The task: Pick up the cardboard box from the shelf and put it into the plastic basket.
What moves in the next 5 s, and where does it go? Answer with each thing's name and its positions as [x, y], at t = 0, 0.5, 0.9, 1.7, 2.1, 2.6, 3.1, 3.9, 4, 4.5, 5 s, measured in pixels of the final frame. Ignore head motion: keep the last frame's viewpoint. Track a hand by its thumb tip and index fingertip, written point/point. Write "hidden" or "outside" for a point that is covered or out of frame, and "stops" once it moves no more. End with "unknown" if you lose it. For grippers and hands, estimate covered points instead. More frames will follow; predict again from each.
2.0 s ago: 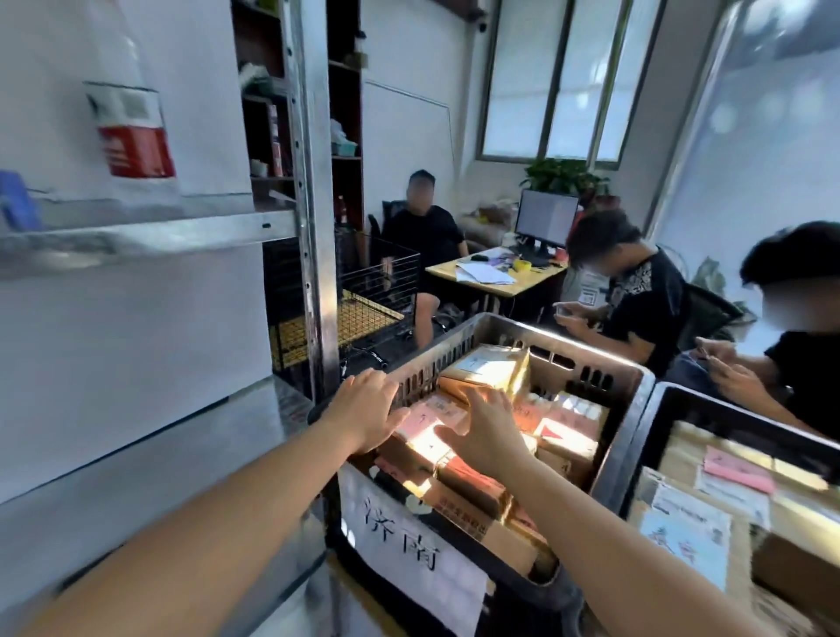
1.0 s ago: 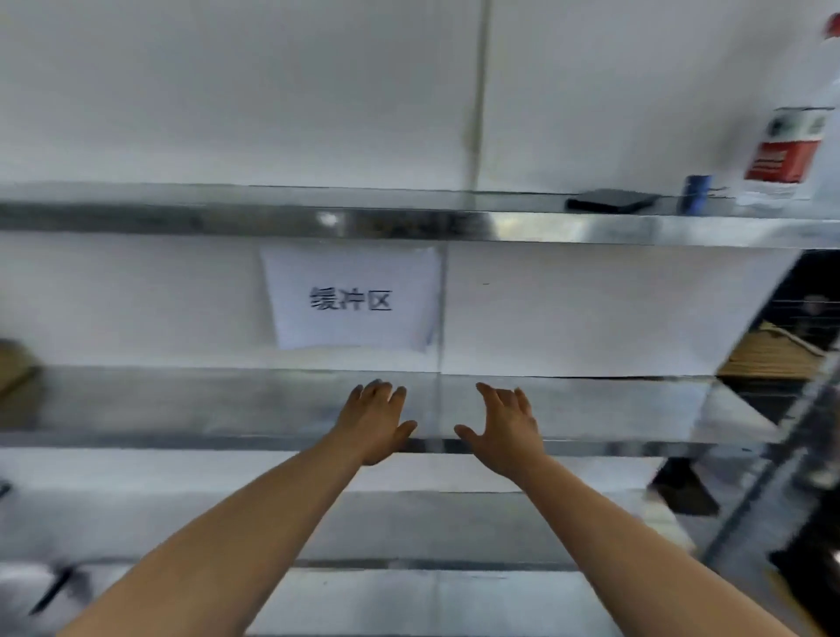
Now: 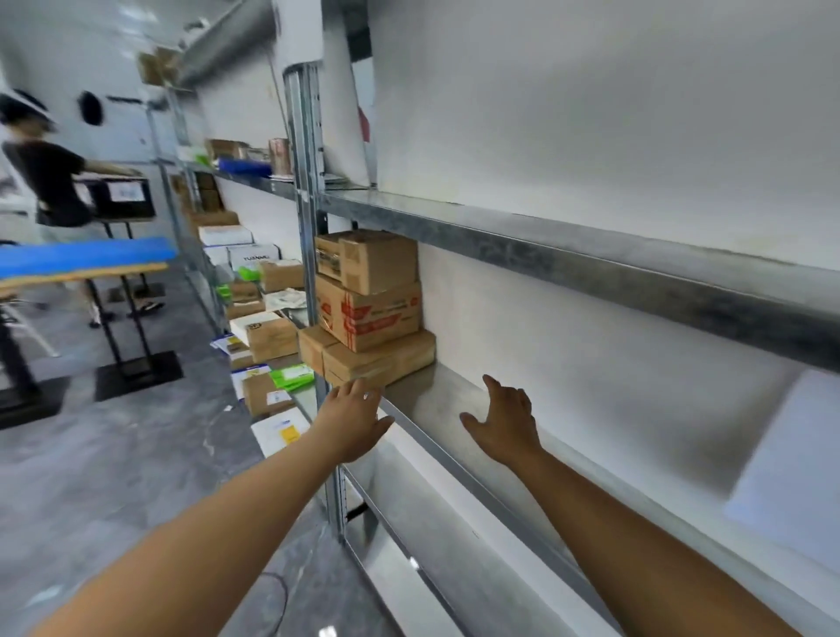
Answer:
small plain taped cardboard box: [378, 260] [378, 260] [378, 260] [373, 255] [386, 273] [405, 346] [483, 443] hidden hidden hidden hidden
left hand: [393, 413]/[380, 380] [327, 332]/[312, 316] [345, 263]/[331, 245] [343, 236]/[341, 241] [353, 281]/[354, 274] [357, 332]/[359, 330] [431, 376]/[467, 405] unknown
right hand: [460, 410]/[487, 374] [374, 322]/[394, 295] [354, 269]/[381, 238] [348, 264]/[367, 245] [354, 292]/[367, 289] [381, 373]/[421, 338] [510, 457]/[492, 461] unknown

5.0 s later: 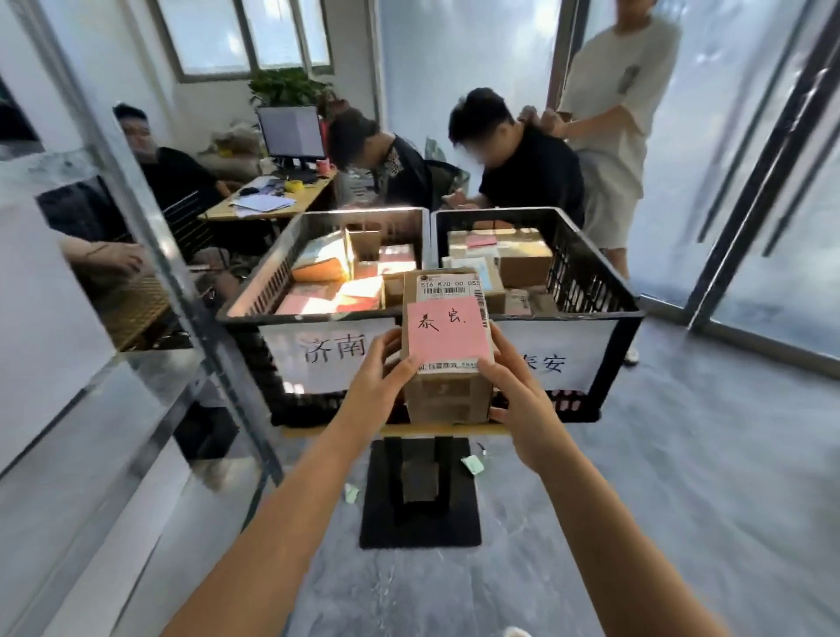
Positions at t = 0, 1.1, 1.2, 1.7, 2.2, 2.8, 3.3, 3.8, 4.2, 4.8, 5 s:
small plain taped cardboard box: [448, 344] [527, 274] [522, 281] [515, 296] [519, 295] [522, 284] [522, 284] hidden hidden hidden hidden
left hand: [420, 348]/[412, 323] [527, 262]/[509, 255] [523, 270]/[505, 264] [511, 274]/[492, 253] [508, 279]/[489, 257] [475, 275]/[451, 256] [357, 370]/[312, 355] outside unknown
right hand: [472, 360]/[481, 320] [546, 262]/[544, 246] [538, 270]/[539, 254] [513, 284]/[519, 266] [518, 284]/[523, 266] [473, 279]/[465, 251] [366, 371]/[331, 327] outside unknown

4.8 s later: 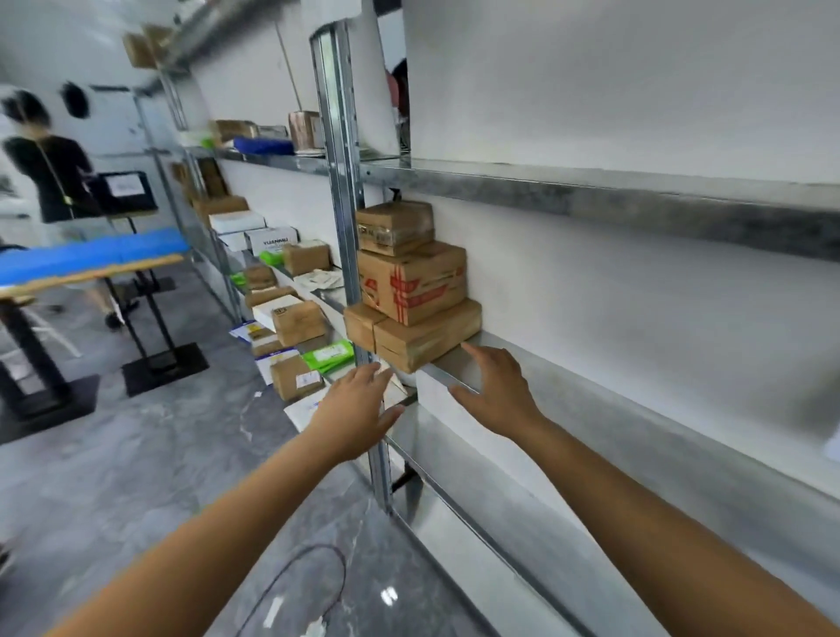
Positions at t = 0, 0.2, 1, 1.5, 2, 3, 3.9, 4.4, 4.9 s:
small cardboard box with black print: [395, 226] [395, 226] [399, 228] [398, 234] [409, 254] outside hidden hidden hidden
left hand: [404, 400]/[393, 360] [376, 386]/[365, 357] [365, 232]/[357, 216] [370, 215]/[367, 218] [363, 229]/[364, 240] outside unknown
right hand: [449, 381]/[465, 340] [421, 348]/[436, 318] [375, 224]/[395, 204] [379, 215]/[389, 213] [398, 244]/[402, 241] outside unknown

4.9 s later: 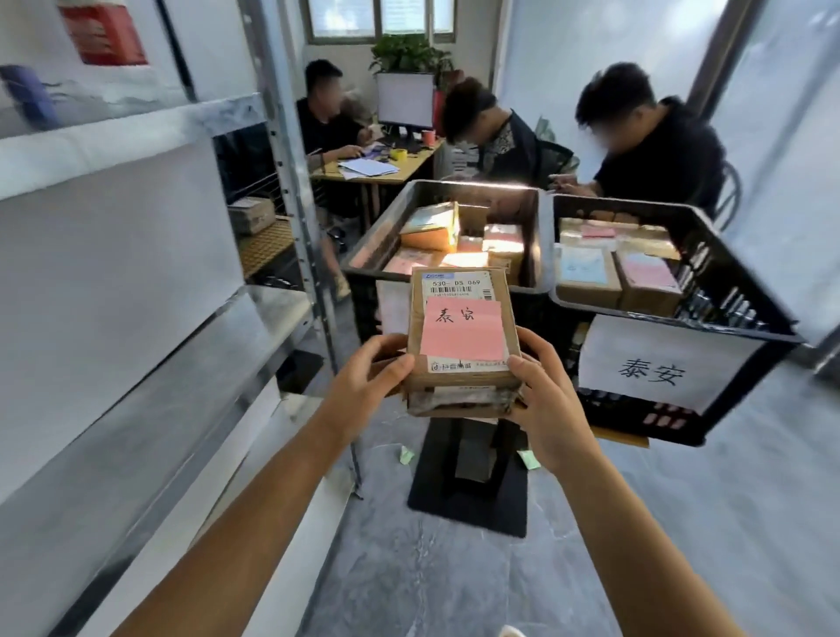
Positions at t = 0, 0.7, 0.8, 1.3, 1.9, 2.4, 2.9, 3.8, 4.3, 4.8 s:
small cardboard box with black print: [461, 339] [648, 235] [648, 243] [623, 290] [605, 304] [604, 306] [612, 293] hidden hidden hidden
left hand: [412, 351]/[417, 338] [575, 268]/[569, 245] [575, 264]/[570, 242] [594, 263]/[576, 250] [591, 266]/[575, 257] [600, 286]/[583, 267] [579, 286]/[557, 257] outside unknown
right hand: [506, 357]/[506, 327] [711, 232]/[690, 227] [706, 214]/[689, 229] [658, 256]/[625, 273] [619, 301]/[610, 286] [615, 311]/[608, 291] [614, 286]/[608, 258] outside unknown

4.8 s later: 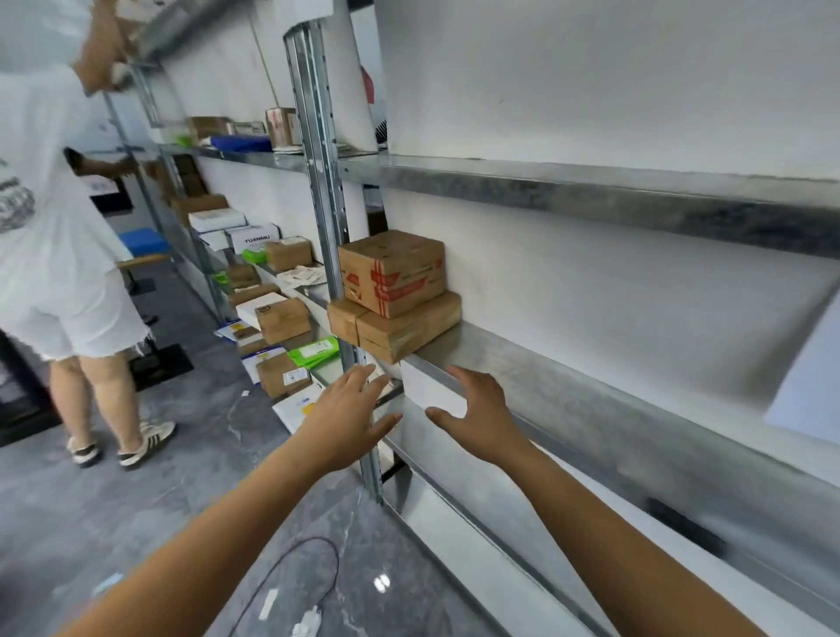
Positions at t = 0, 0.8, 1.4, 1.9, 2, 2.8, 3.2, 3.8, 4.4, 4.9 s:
large cardboard box with red print: [392, 272] [392, 272] [401, 280] [405, 276] [409, 273] [459, 302] [524, 358] [639, 566] outside hidden
left hand: [403, 408]/[393, 367] [371, 297]/[364, 281] [367, 245]/[369, 233] [369, 250]/[363, 230] [368, 252]/[359, 230] [381, 243]/[394, 252] [443, 312]/[446, 314] [496, 486]/[523, 463] outside unknown
right hand: [426, 404]/[445, 362] [396, 281]/[405, 266] [389, 255]/[392, 260] [389, 260]/[410, 247] [390, 259]/[418, 239] [469, 266]/[486, 268] [523, 360]/[551, 356] outside unknown

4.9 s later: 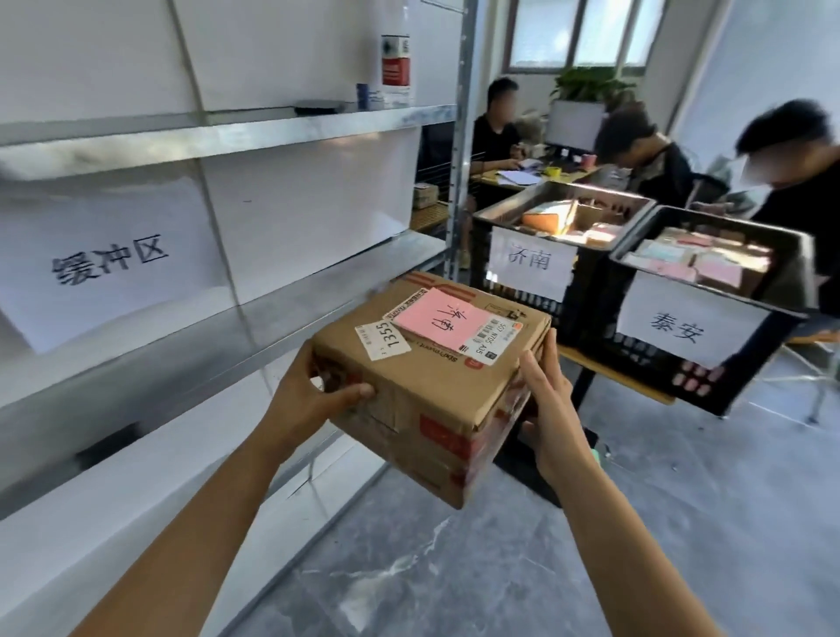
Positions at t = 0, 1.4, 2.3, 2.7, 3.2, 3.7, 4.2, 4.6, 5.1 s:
large cardboard box with red print: [430, 384] [576, 223] [588, 198] [584, 214] stops
left hand: [376, 393]/[344, 342] [549, 218]/[513, 186] [564, 174]/[555, 175] [560, 198]/[557, 193] [563, 196]/[561, 195] [565, 195]/[561, 189] [553, 209]/[549, 193] [559, 226]/[555, 214] [535, 239]/[524, 223]
right hand: [511, 350]/[541, 319] [649, 198]/[661, 184] [595, 196]/[628, 176] [594, 221]/[627, 198] [596, 219]/[626, 197] [597, 214]/[630, 191] [590, 223]/[612, 192] [595, 241]/[613, 208] [561, 252]/[576, 216]

